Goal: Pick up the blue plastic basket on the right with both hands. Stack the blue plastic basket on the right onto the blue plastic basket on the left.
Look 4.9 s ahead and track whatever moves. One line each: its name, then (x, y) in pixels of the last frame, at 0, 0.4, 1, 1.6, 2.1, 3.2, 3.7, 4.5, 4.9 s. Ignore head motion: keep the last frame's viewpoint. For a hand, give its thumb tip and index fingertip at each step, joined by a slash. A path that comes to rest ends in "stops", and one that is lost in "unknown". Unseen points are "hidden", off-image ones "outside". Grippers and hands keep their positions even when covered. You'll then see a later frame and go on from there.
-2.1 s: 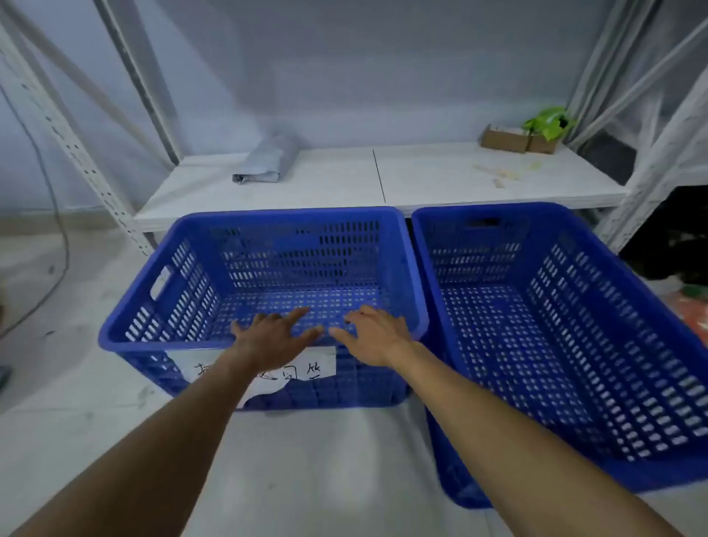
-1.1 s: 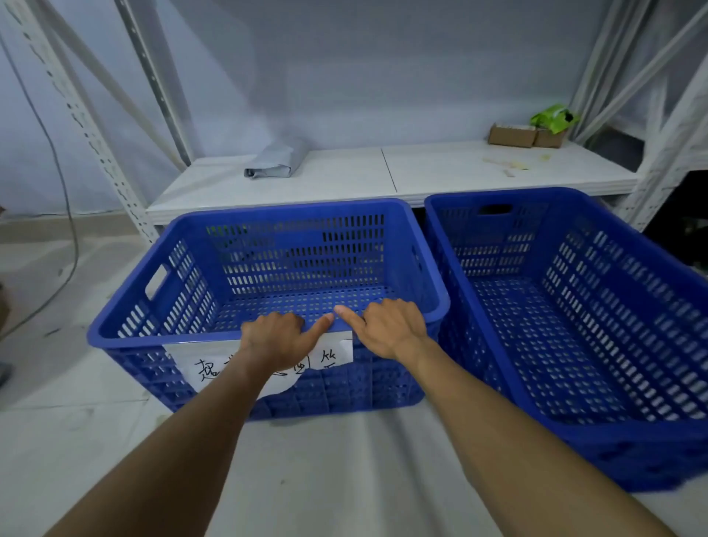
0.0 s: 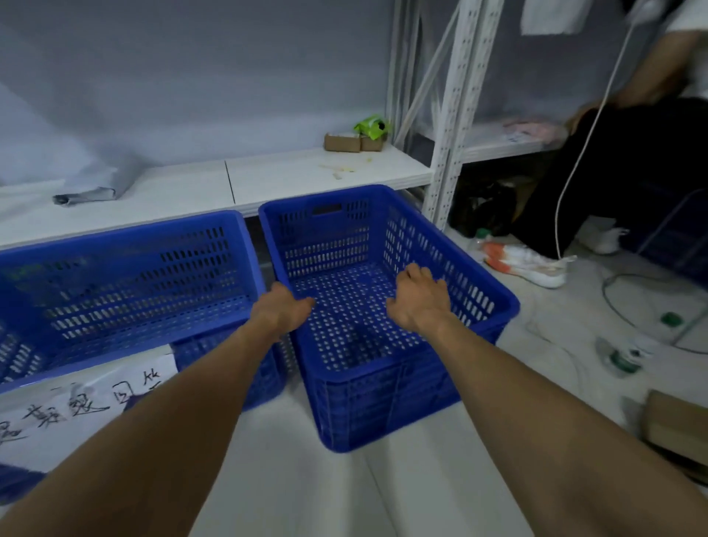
blue plastic basket without paper label: (371, 310) (374, 309) (370, 307) (367, 308) (378, 312) (396, 219) (297, 186) (78, 226) (68, 243)
left hand: (312, 298)/(280, 289) (317, 305)/(281, 292) (309, 317)/(272, 297) (306, 321)/(274, 312) (310, 309)/(292, 307) (294, 153)/(278, 163) (124, 62)/(104, 71) outside outside
right hand: (391, 296)/(404, 283) (447, 323)/(500, 298) (453, 321)/(505, 333) (455, 319)/(503, 337) (469, 315)/(514, 331) (527, 157)/(568, 186) unknown

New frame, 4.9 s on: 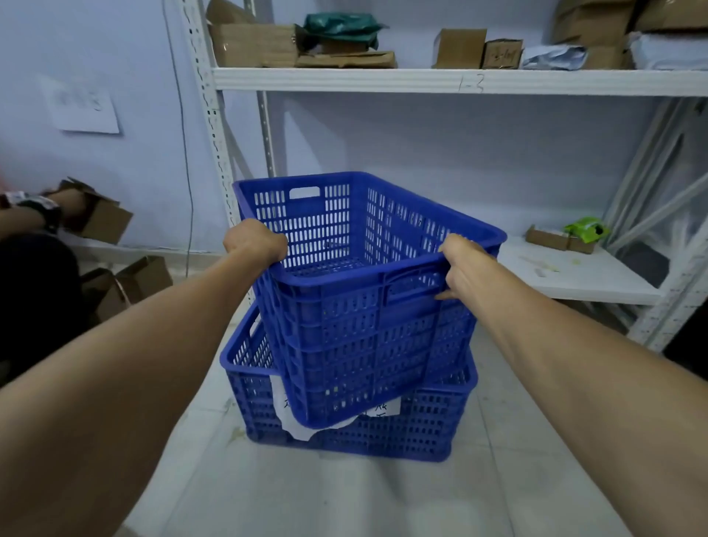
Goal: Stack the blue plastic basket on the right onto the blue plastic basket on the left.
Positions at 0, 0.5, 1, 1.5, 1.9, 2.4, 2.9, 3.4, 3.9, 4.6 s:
blue plastic basket without paper label: (360, 293) (358, 298) (356, 302) (354, 299) (353, 299) (356, 303) (367, 302) (389, 298) stops
left hand: (280, 238)/(267, 242) (280, 245)/(258, 251) (270, 246)/(265, 223) (245, 265)/(263, 235) (248, 270)/(262, 234) (263, 290)/(276, 242) (306, 305)/(311, 251) (350, 296)/(349, 257) stops
right hand: (438, 246)/(446, 256) (442, 259)/(465, 264) (425, 244)/(445, 227) (246, 272)/(270, 260) (272, 281)/(279, 261) (300, 286)/(301, 270) (372, 293)/(364, 283) (473, 298)/(459, 290) (414, 318)/(421, 284) (427, 292)/(412, 272)

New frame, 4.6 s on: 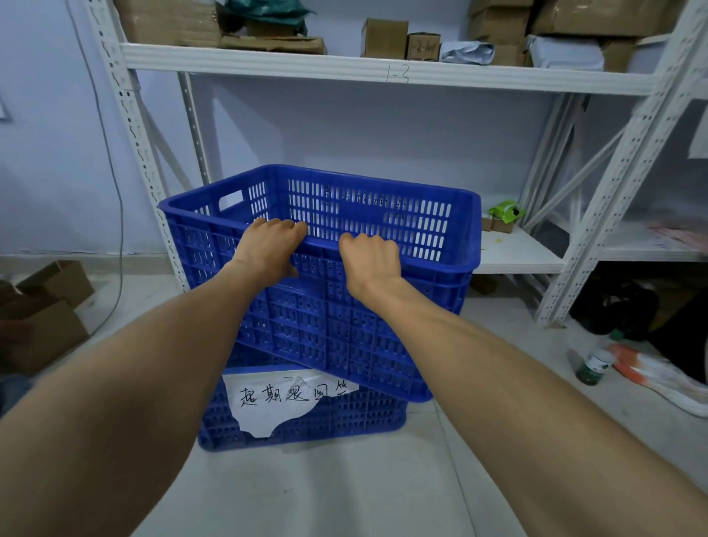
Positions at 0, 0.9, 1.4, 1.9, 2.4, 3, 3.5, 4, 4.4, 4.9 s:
blue plastic basket without paper label: (329, 275) (291, 273) (292, 266) (295, 265) (294, 264) (294, 263) (293, 265) (300, 269) (301, 269) (314, 264)
left hand: (295, 276)/(292, 241) (282, 276)/(270, 239) (292, 272)/(281, 237) (294, 272)/(282, 238) (295, 272)/(284, 238) (296, 273)/(284, 239) (294, 278)/(280, 243) (294, 279)/(275, 255) (296, 280)/(275, 244) (307, 275)/(289, 241)
right hand: (366, 268)/(352, 250) (350, 276)/(354, 247) (354, 272)/(361, 242) (353, 272)/(362, 242) (357, 270)/(363, 242) (358, 271)/(364, 243) (351, 278)/(362, 244) (361, 281)/(375, 249) (361, 279)/(376, 248) (372, 277)/(387, 249)

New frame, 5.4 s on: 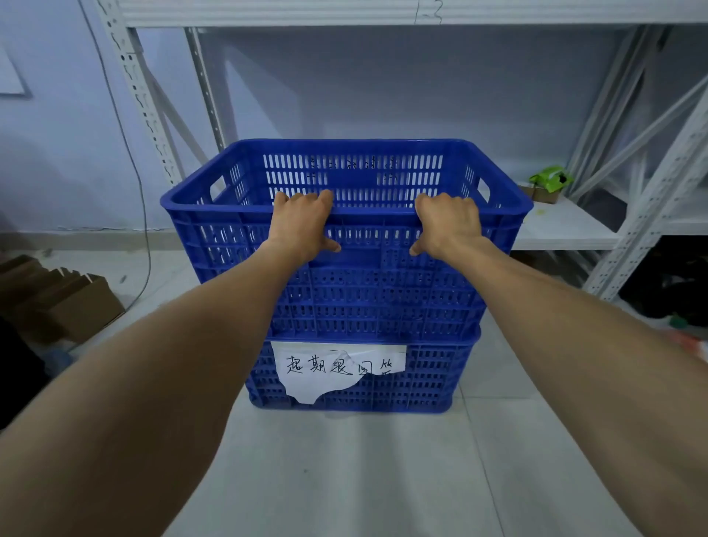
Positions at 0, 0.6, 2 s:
blue plastic basket without paper label: (348, 239) (365, 237) (368, 238)
left hand: (339, 250)/(319, 215) (357, 246)/(336, 216) (358, 248)/(338, 218)
right hand: (412, 255)/(430, 223) (428, 252)/(447, 222) (437, 252)/(447, 223)

